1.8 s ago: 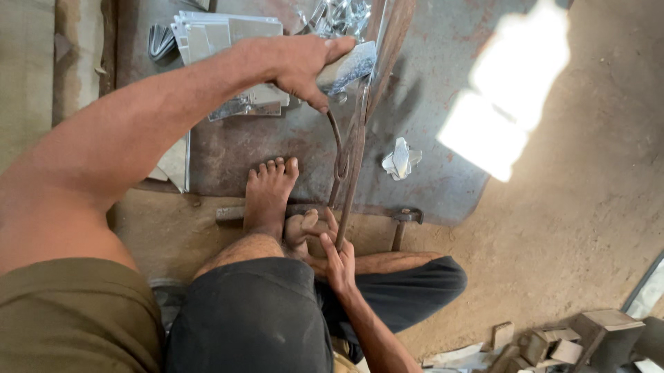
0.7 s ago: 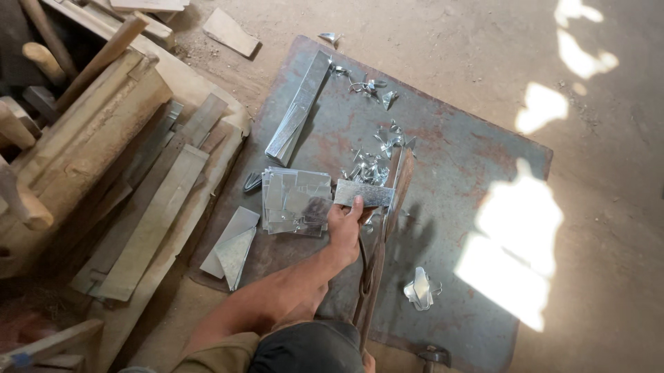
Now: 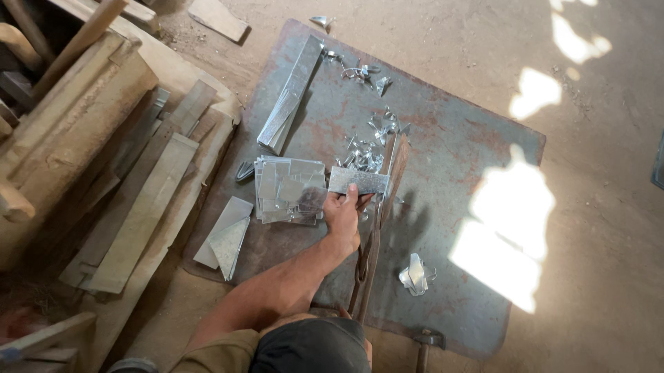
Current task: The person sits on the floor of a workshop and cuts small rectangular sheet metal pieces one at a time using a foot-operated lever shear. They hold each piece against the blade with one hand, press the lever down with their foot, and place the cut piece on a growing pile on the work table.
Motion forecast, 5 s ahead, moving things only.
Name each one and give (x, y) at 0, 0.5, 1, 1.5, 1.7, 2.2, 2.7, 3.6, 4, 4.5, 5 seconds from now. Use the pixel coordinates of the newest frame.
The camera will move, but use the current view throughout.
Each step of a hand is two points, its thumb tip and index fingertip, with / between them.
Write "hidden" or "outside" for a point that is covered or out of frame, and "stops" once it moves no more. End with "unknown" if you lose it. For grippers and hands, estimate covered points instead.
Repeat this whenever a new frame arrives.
shiny sheet metal piece with trimmed end: (359, 182) (358, 187) (360, 180) (366, 174) (365, 174) (378, 171) (382, 172) (377, 183) (369, 183) (360, 271) (364, 256)
left hand: (353, 186)/(354, 183) (352, 192)/(353, 189) (354, 182)/(352, 179) (361, 178)/(361, 174) (361, 178)/(364, 176) (373, 172)/(370, 167) (377, 173)/(374, 171) (372, 184)/(373, 179) (367, 187)/(368, 182) (345, 265)/(353, 257) (345, 275)/(358, 236)
right hand: (343, 321)/(339, 312) (344, 342)/(333, 335) (343, 337)/(333, 329) (342, 337)/(332, 327) (348, 347)/(329, 341) (338, 343)/(348, 318) (339, 339)/(359, 313) (340, 326)/(359, 303) (342, 326)/(370, 306) (366, 284)/(373, 272) (356, 261)/(358, 261)

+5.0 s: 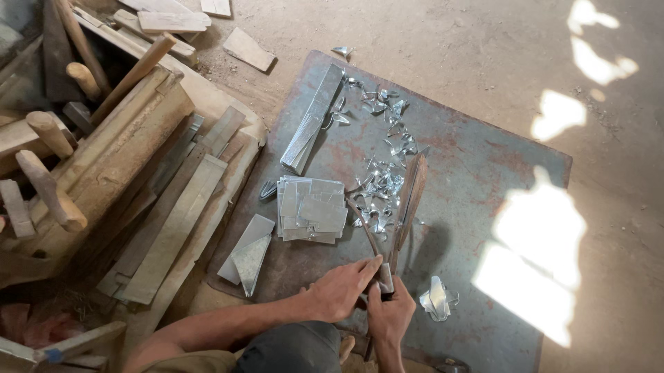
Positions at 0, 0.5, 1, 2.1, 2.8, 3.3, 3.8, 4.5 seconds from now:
shiny sheet metal piece with trimmed end: (383, 278) (375, 281) (371, 285) (368, 292) (364, 297) (365, 296) (365, 295) (375, 263)
left hand: (364, 297)/(377, 257) (368, 295)/(376, 270) (370, 305)/(383, 285) (368, 308)/(384, 281) (368, 311)/(384, 285) (370, 309)/(383, 286) (368, 309)/(382, 284) (362, 272)/(374, 240)
right hand: (375, 282)/(377, 283) (354, 304)/(386, 267) (344, 322)/(380, 273) (340, 324)/(375, 270) (344, 325)/(368, 273) (344, 326)/(369, 269) (344, 323)/(367, 270) (373, 279)/(379, 269)

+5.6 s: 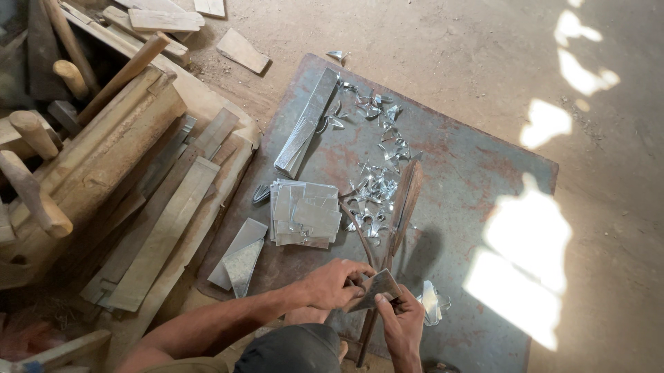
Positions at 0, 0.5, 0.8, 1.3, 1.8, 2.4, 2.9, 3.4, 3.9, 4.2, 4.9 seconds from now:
long rusty metal shears: (390, 254) (390, 254) (390, 254) (390, 254) (390, 254) (387, 263) (390, 265) (388, 268) stops
shiny sheet metal piece with trimmed end: (375, 290) (374, 293) (372, 293) (370, 293) (368, 294) (364, 175) (389, 206) (391, 213) stops
left hand: (360, 294)/(372, 273) (357, 297)/(369, 276) (356, 300)/(367, 286) (357, 299)/(368, 279) (354, 299)/(365, 283) (356, 181)/(359, 164) (381, 212)/(387, 199) (384, 219)/(389, 208) (383, 220)/(387, 203) (385, 219)/(389, 202) (383, 225)/(385, 211)
right hand: (379, 297)/(377, 291) (376, 298)/(374, 296) (374, 300)/(374, 299) (374, 299)/(374, 297) (371, 301)/(371, 297) (349, 343)/(380, 325) outside/(345, 371) outside/(344, 368) outside/(348, 365) (352, 372)/(361, 349) (354, 357)/(369, 333)

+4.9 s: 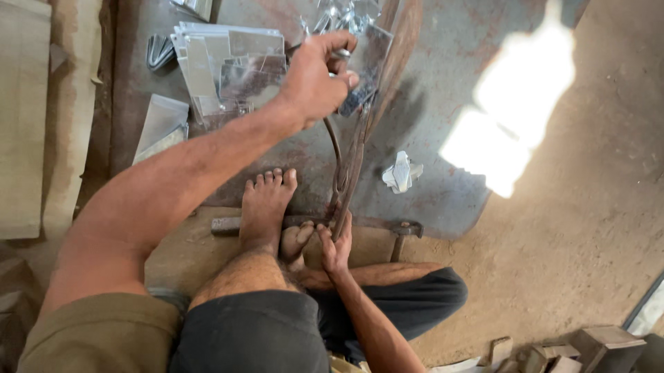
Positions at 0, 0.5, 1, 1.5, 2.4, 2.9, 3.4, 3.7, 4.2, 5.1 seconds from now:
shiny sheet metal piece with trimmed end: (366, 67) (360, 91) (356, 98) (356, 107) (356, 91) (356, 85) (354, 80) (348, 73) (333, 68) (345, 57)
left hand: (352, 83)/(354, 61) (353, 100)/(355, 76) (348, 111)/(349, 86) (366, 91)/(364, 97) (367, 97)/(364, 89) (365, 100)/(370, 87) (356, 98)/(357, 75) (343, 88)/(339, 76) (329, 79)/(333, 78) (338, 54)/(341, 57)
right hand: (321, 227)/(336, 202) (319, 237)/(339, 209) (323, 241)/(339, 214) (320, 241)/(324, 218) (315, 247)/(308, 229) (321, 256)/(309, 242) (320, 251)/(308, 239) (319, 240)/(311, 226) (319, 237)/(311, 224) (321, 253)/(311, 241)

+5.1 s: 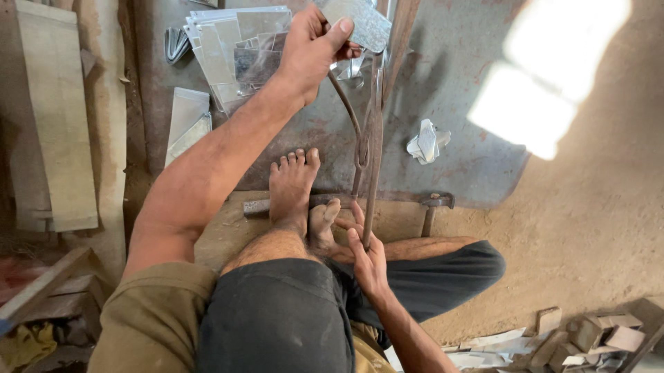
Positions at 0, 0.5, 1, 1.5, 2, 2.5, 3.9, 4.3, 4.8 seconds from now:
shiny sheet metal piece with trimmed end: (358, 21) (352, 28) (373, 28) (375, 21) (378, 38) (381, 31) (349, 184) (443, 145) (428, 140)
left hand: (350, 18)/(353, 21) (348, 38)/(353, 38) (359, 19)/(350, 30) (366, 17)/(351, 26) (367, 26)/(347, 47) (372, 25)/(362, 34) (340, 190)/(346, 172) (286, 95)/(293, 61) (281, 80)/(285, 52)
right hand: (351, 228)/(339, 217) (348, 235)/(337, 225) (348, 225)/(337, 216) (350, 225)/(339, 213) (343, 226)/(353, 202) (344, 209)/(362, 184) (357, 189)/(359, 186) (438, 143)/(436, 141) (481, 178)/(464, 154)

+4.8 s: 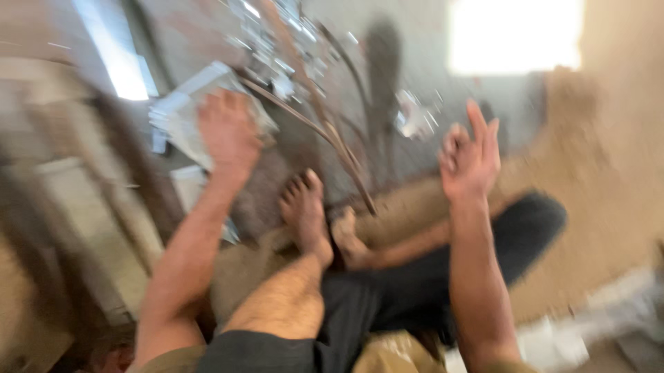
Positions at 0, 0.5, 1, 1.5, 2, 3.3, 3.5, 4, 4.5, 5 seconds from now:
small rectangular sheet metal piece: (235, 110) (228, 105) (337, 181) (218, 115) (219, 123) (351, 174) (349, 165) (394, 129) (432, 205) (436, 214)
left hand: (252, 122)/(242, 98) (251, 112)/(246, 81) (349, 180)/(345, 155) (252, 117)/(248, 84) (253, 109)/(247, 93) (350, 194)/(353, 148) (350, 192)/(354, 141) (400, 185)/(403, 105) (447, 275)/(450, 167) (447, 289)/(461, 173)
right hand: (494, 123)/(465, 106) (411, 125)/(404, 117) (328, 239)/(340, 169) (342, 198)/(353, 156) (354, 187)/(362, 159) (332, 220)/(345, 149) (326, 210)/(345, 147) (342, 197)/(458, 158) (375, 267)/(541, 264) (381, 280)/(551, 267)

